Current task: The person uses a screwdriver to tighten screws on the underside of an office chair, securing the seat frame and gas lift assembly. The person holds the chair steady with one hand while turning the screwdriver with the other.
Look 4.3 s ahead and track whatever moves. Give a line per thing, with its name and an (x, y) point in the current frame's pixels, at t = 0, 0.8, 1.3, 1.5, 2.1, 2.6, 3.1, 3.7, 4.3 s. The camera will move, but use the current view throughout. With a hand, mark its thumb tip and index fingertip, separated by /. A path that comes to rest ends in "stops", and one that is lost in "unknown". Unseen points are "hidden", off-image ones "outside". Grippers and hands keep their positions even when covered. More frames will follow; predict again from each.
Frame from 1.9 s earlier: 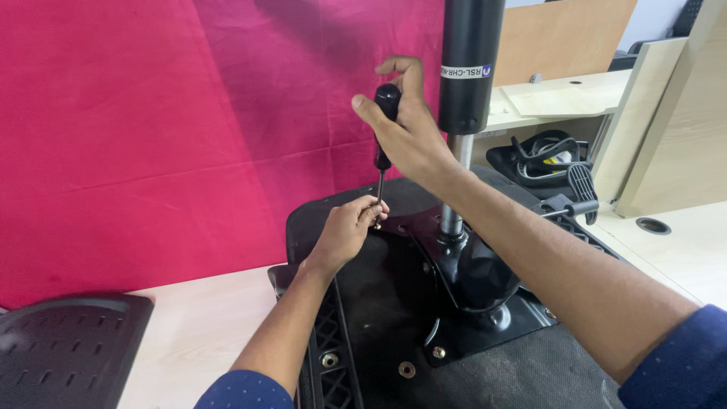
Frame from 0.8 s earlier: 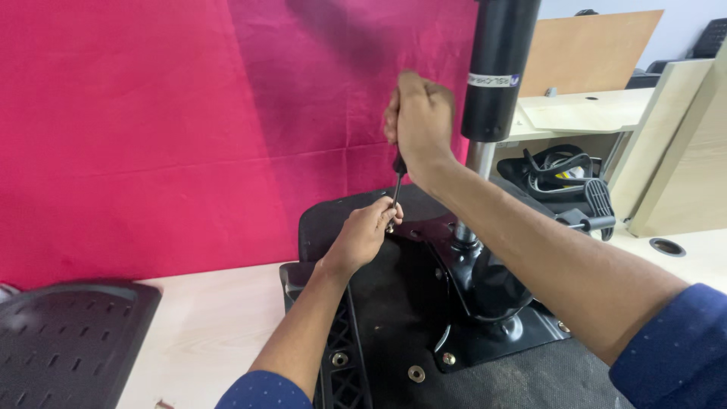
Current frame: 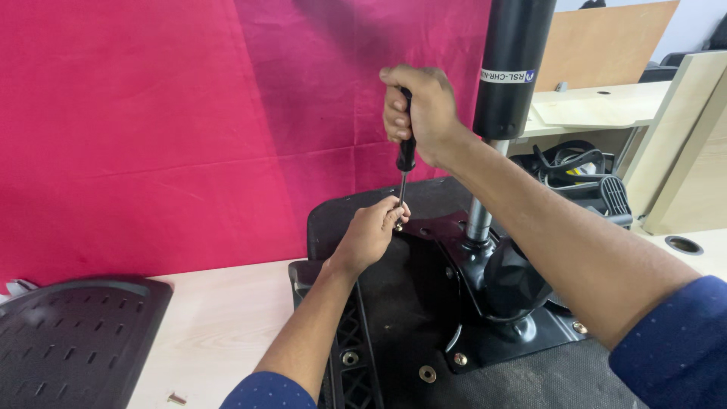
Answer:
black-handled screwdriver: (406, 161) (398, 181) (527, 145) (616, 125) outside (706, 163) (669, 157) (679, 194) (667, 219)
left hand: (399, 208)/(406, 215) (399, 213)/(404, 218) (454, 217)/(451, 211) (527, 224)/(525, 217) (637, 239)/(618, 233) (653, 258)/(621, 236) (618, 244)/(600, 230) (627, 257)/(612, 240) (615, 255)/(599, 242)
right hand: (386, 73)/(411, 105) (380, 93)/(384, 131) (498, 175)/(496, 135) (610, 160)/(601, 103) outside (724, 243)/(690, 194) (677, 208)/(658, 182) (685, 251)/(701, 208) (645, 264)/(658, 223)

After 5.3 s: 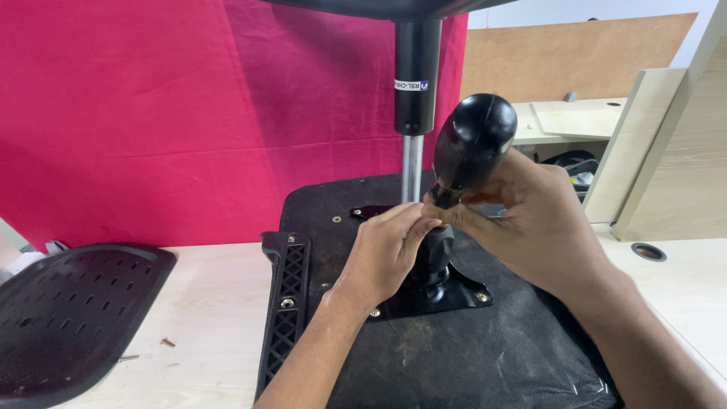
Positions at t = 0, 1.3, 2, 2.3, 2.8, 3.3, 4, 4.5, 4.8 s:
black-handled screwdriver: (457, 176) (428, 182) (421, 160) (379, 178) (335, 195) (353, 191) (346, 198) (297, 255) (277, 281)
left hand: (439, 222)/(438, 221) (435, 223)/(439, 221) (426, 216)/(435, 227) (357, 252)/(359, 250) (289, 278)/(276, 265) (290, 301)/(268, 258) (277, 314)/(266, 270) (298, 326)/(285, 289) (292, 322)/(287, 294)
right hand: (449, 208)/(451, 185) (434, 221)/(429, 195) (422, 206)/(418, 191) (362, 226)/(357, 206) (315, 233)/(311, 218) (327, 213)/(319, 197) (334, 218)/(331, 214) (311, 277)/(308, 260) (298, 296)/(298, 283)

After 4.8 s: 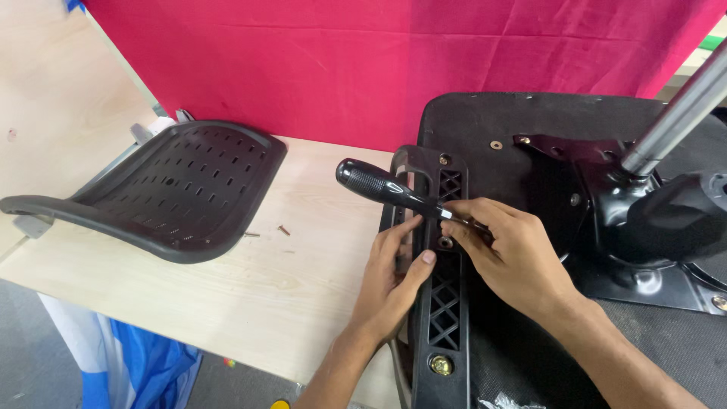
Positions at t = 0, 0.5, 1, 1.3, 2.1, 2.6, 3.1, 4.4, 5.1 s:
black-handled screwdriver: (420, 204) (430, 204) (426, 198) (429, 195) (481, 183) (481, 184) (478, 198) (529, 50) (552, 56)
brass screw: (283, 229) (283, 229) hidden hidden (489, 202) hidden hidden hidden hidden
left hand: (430, 256)/(418, 220) (405, 242)/(408, 240) (314, 256)/(302, 251) (325, 261)/(321, 255) (463, 211)/(459, 186) (457, 211)/(468, 199) (474, 235)/(479, 215) (488, 232)/(475, 220) (485, 232)/(476, 217)
right hand: (448, 229)/(445, 212) (466, 224)/(464, 206) (459, 211)/(454, 195) (463, 208)/(457, 192) (491, 207)/(488, 204) (490, 208)/(491, 210) (490, 222)/(486, 217) (539, 95)/(505, 87) (540, 102)/(512, 89)

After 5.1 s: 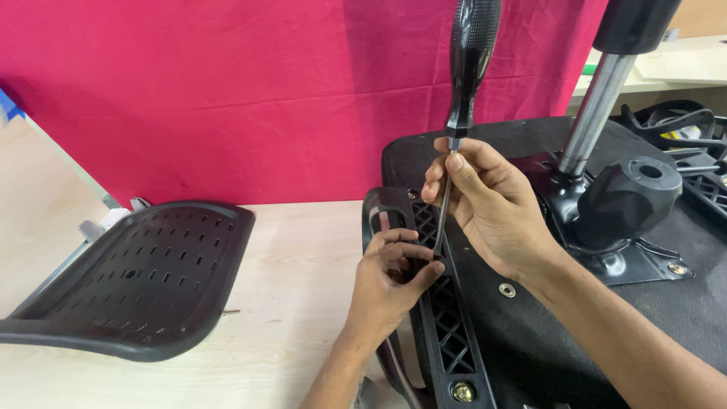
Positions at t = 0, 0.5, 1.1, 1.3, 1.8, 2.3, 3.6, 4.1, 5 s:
black-handled screwdriver: (459, 123) (459, 130) (453, 132) (459, 132) (457, 133) (462, 132) (470, 136) (461, 138) (459, 139)
left hand: (443, 270)/(434, 257) (448, 246)/(443, 235) (441, 239)/(450, 232) (446, 239)/(448, 229) (445, 239)/(448, 231) (449, 236)/(448, 225) (446, 225)/(449, 225) (446, 224)/(448, 226) (446, 232)/(446, 222)
right hand: (459, 158)/(435, 150) (457, 170)/(441, 169) (449, 178)/(436, 172) (453, 178)/(440, 173) (455, 182)/(441, 174) (453, 182)/(440, 178) (459, 182)/(437, 176) (460, 183)/(438, 176) (460, 191)/(434, 180)

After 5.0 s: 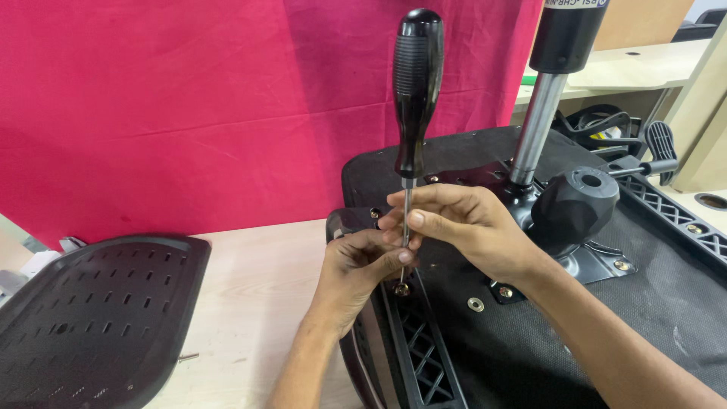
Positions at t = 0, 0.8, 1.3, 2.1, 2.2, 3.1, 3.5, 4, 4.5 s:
black-handled screwdriver: (410, 161) (410, 159) (417, 160) (411, 164) (411, 163) (418, 160) (428, 161) (425, 160) (421, 162)
right hand: (415, 214)/(390, 203) (411, 212)/(396, 204) (412, 211)/(397, 205) (415, 209)/(396, 205) (414, 211)/(398, 206) (416, 204)/(397, 203) (419, 203)/(406, 202) (429, 198)/(403, 191) (421, 200)/(403, 196)

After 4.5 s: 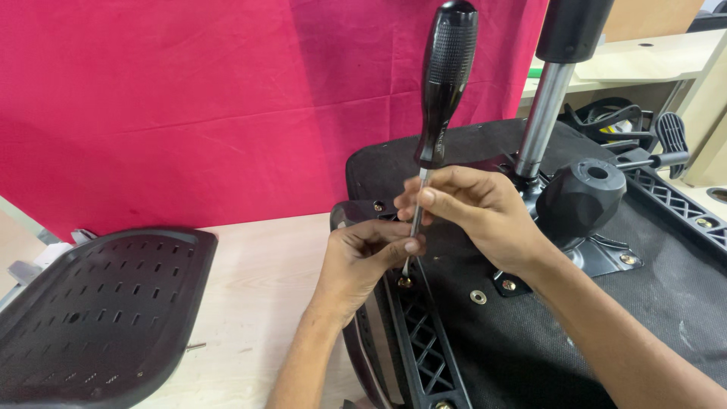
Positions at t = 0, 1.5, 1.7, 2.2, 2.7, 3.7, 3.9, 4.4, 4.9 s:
black-handled screwdriver: (429, 153) (436, 142) (424, 148) (418, 160) (427, 170) (436, 168) (439, 171) (430, 169) (432, 166)
left hand: (414, 242)/(414, 232) (410, 254)/(417, 243) (410, 257)/(417, 239) (415, 254)/(414, 240) (419, 259)/(421, 246) (419, 253)/(425, 247) (419, 253)/(424, 241) stops
right hand: (429, 193)/(410, 188) (430, 184)/(402, 166) (426, 188)/(397, 171) (416, 205)/(400, 200) (427, 203)/(409, 205) (430, 204)/(413, 204) (424, 208)/(416, 206) (423, 205)/(414, 199) (424, 205)/(417, 205)

